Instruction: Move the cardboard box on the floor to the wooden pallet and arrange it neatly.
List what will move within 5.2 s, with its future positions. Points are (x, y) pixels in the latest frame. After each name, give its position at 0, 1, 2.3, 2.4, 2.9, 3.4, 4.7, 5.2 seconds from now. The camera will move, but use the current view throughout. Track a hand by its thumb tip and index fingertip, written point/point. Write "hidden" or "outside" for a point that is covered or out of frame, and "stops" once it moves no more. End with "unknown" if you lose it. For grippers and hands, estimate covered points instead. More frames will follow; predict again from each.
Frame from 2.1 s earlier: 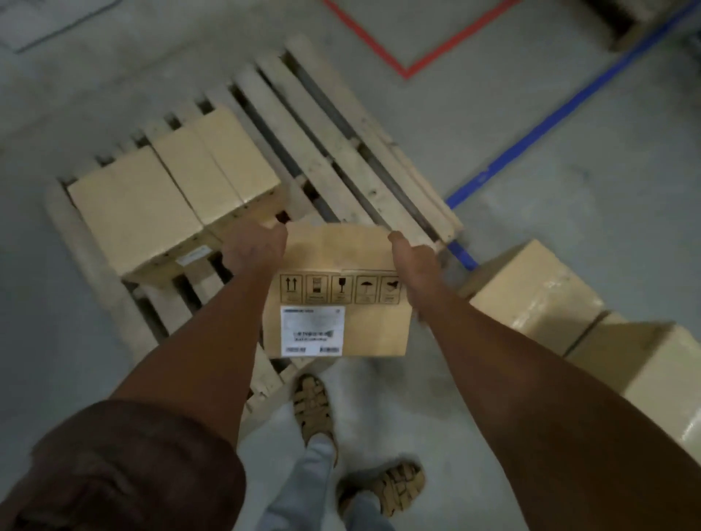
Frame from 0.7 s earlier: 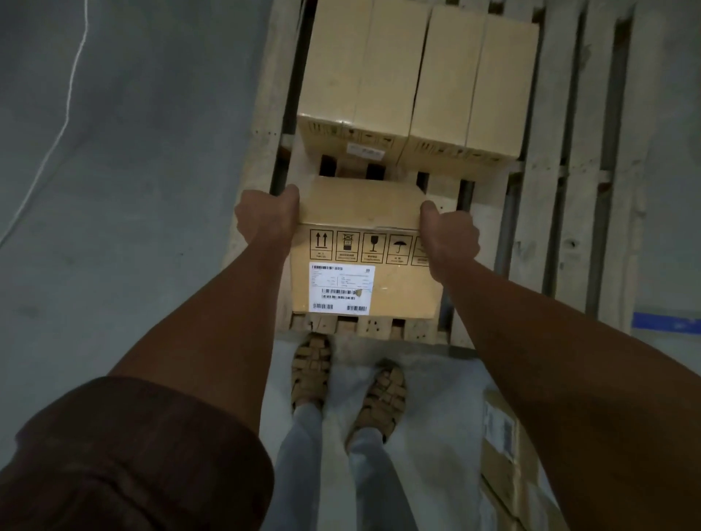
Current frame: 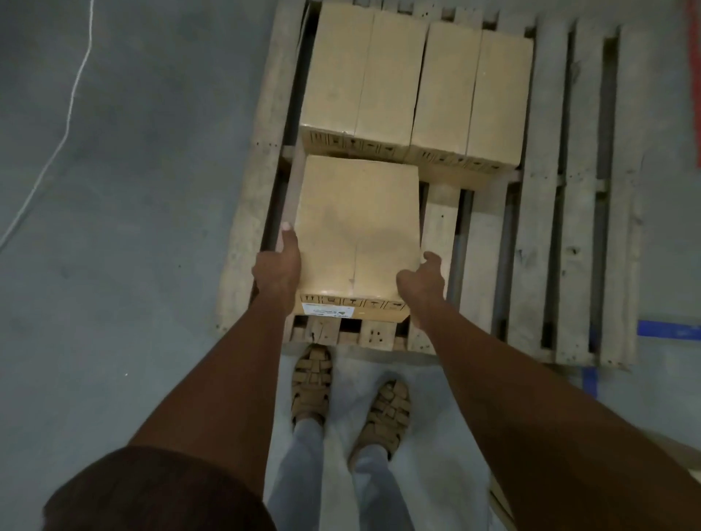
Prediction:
cardboard box with shipping labels: (357, 235) (437, 245) (360, 248) (356, 249) (288, 246) (306, 254) (360, 245) (368, 196)
left hand: (285, 222)/(276, 253) (408, 231)/(412, 257) (351, 243)/(338, 265) (341, 241)/(328, 260) (241, 234)/(247, 247) (239, 235)/(265, 267) (301, 164)/(295, 200) (291, 173)/(299, 223)
right hand: (401, 279)/(425, 255) (494, 250)/(465, 274) (392, 265)/(408, 279) (391, 259)/(409, 278) (297, 257)/(288, 261) (339, 234)/(354, 248) (443, 202)/(440, 236) (470, 227)/(436, 251)

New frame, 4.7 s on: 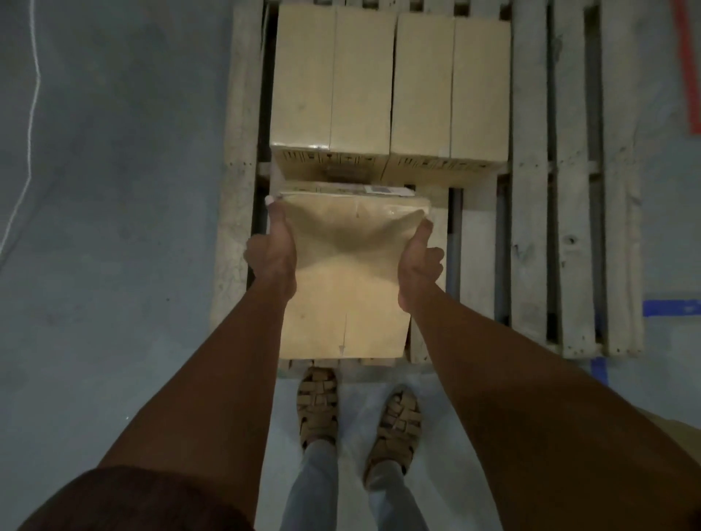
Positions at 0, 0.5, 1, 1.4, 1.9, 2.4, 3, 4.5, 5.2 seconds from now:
cardboard box with shipping labels: (347, 274) (347, 223) (346, 225) (343, 222) (352, 256) (354, 261) (369, 299) (335, 278) (325, 247)
left hand: (273, 199)/(273, 232) (260, 218)/(279, 258) (251, 232)/(282, 256) (249, 223)/(261, 242) (287, 186)/(281, 195) (264, 254)/(312, 295) (283, 252)/(304, 275) (275, 266)/(273, 268) (266, 226)/(275, 249)
right hand: (430, 220)/(431, 250) (461, 245)/(428, 268) (414, 207)/(437, 196) (397, 167)/(400, 164) (412, 178)/(413, 225) (361, 179)/(384, 179) (424, 230)/(406, 253) (393, 270)/(387, 268) (362, 254)/(363, 253)

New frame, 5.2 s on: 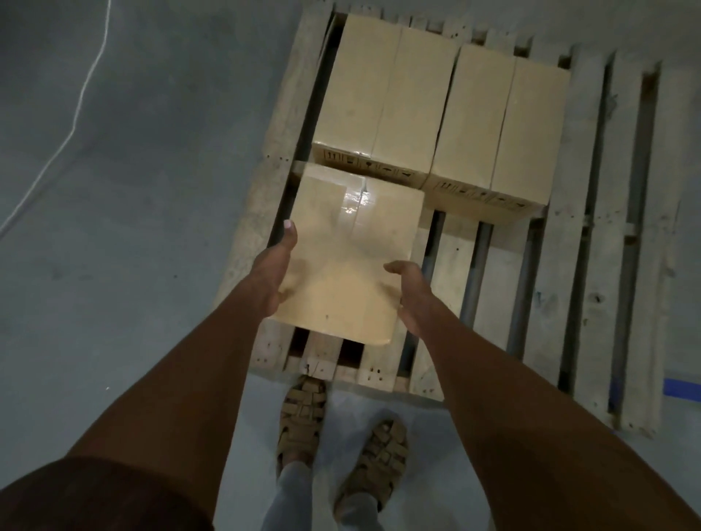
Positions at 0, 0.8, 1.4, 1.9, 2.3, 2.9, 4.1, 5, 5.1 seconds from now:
cardboard box with shipping labels: (347, 254) (354, 238) (351, 238) (350, 237) (338, 225) stops
left hand: (295, 220)/(297, 246) (296, 197)/(296, 224) (295, 207)/(290, 233) (306, 198)/(301, 220) (444, 211)/(432, 226) (573, 366)/(543, 363) outside outside outside
right hand: (385, 269)/(387, 268) (395, 255)/(398, 254) (389, 255)/(393, 254) (393, 243)/(406, 234) (429, 234)/(443, 229) (652, 461)/(618, 435) outside unknown

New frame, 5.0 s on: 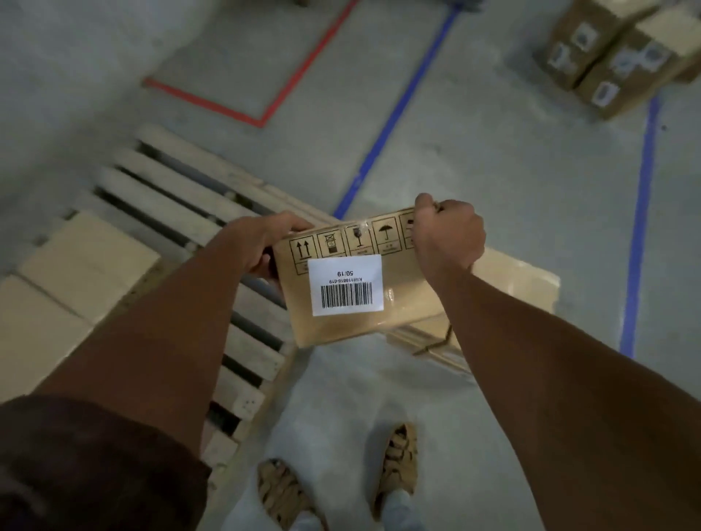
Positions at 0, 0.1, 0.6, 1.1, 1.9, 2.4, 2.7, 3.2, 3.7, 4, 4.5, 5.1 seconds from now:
cardboard box with shipping labels: (361, 276) (290, 278) (168, 302) (190, 302) (204, 297) (209, 272) (216, 271) (213, 287) (202, 296) (197, 301) (195, 303) (171, 320)
left hand: (315, 231)/(306, 260) (260, 235)/(249, 266) (154, 285)/(157, 307) (203, 344)/(200, 343) (199, 325)/(213, 338) (247, 267)/(257, 271) (224, 281)/(230, 278) (197, 318)/(220, 325) (222, 318)/(216, 331) (214, 321)/(208, 339) (212, 314)/(227, 333) (173, 336)/(190, 345)
right hand: (430, 200)/(429, 226) (374, 195)/(375, 221) (246, 230)/(264, 236) (260, 287)/(256, 293) (252, 293)/(269, 287) (275, 252)/(285, 258) (274, 248)/(283, 264) (267, 284)/(282, 287) (253, 288)/(277, 281) (251, 276)/(279, 283) (248, 264)/(269, 266) (212, 312)/(224, 325)

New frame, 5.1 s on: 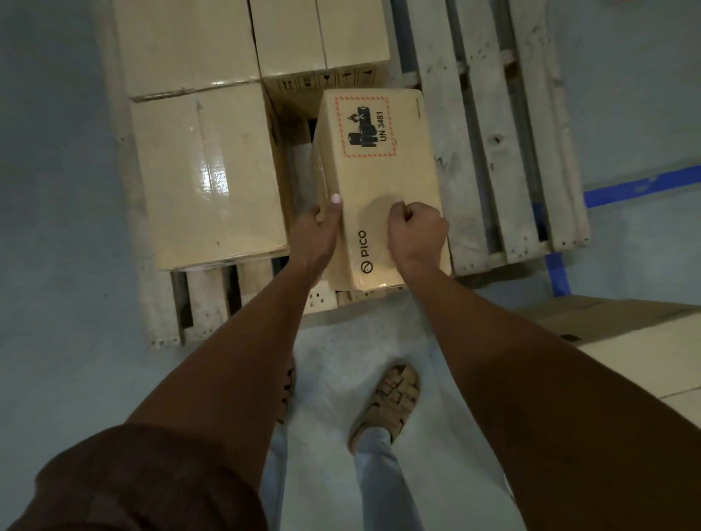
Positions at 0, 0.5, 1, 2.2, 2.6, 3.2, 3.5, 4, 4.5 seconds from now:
cardboard box with shipping labels: (380, 186) (396, 181) (410, 188) (432, 211) (427, 218) (426, 193) (421, 192) (411, 186) (426, 161)
left hand: (338, 187)/(336, 208) (358, 202)/(341, 203) (383, 215)/(352, 222) (382, 215)/(343, 230) (386, 198)/(381, 226) (405, 202)/(355, 204) (399, 231)/(367, 240) (347, 183)/(321, 204) (352, 88)/(324, 111)
right hand: (399, 201)/(391, 228) (403, 191)/(431, 181) (452, 190)/(482, 181) (468, 204)/(517, 200) (491, 200)/(527, 210) (445, 252)/(422, 279) (481, 241)/(508, 243) (498, 210)/(494, 233) (538, 133)/(506, 137)

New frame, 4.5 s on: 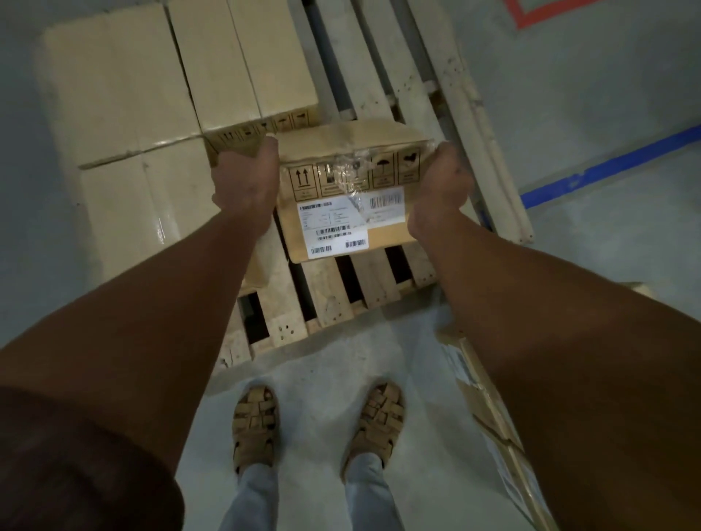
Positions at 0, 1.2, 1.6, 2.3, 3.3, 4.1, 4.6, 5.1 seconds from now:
cardboard box with shipping labels: (350, 188) (342, 224) (311, 218) (282, 191) stops
left hand: (270, 135)/(253, 156) (272, 211)/(273, 237) (276, 234)/(267, 263) (267, 234)/(269, 255) (273, 278)/(290, 224) (271, 278)/(284, 221) (314, 267)/(305, 253) (399, 363)/(384, 367)
right hand: (441, 152)/(418, 158) (404, 200)/(406, 232) (356, 225)/(367, 234) (338, 206)/(355, 203) (344, 216)/(344, 220) (347, 218)/(349, 219) (359, 242)/(379, 225) (448, 389)/(460, 371)

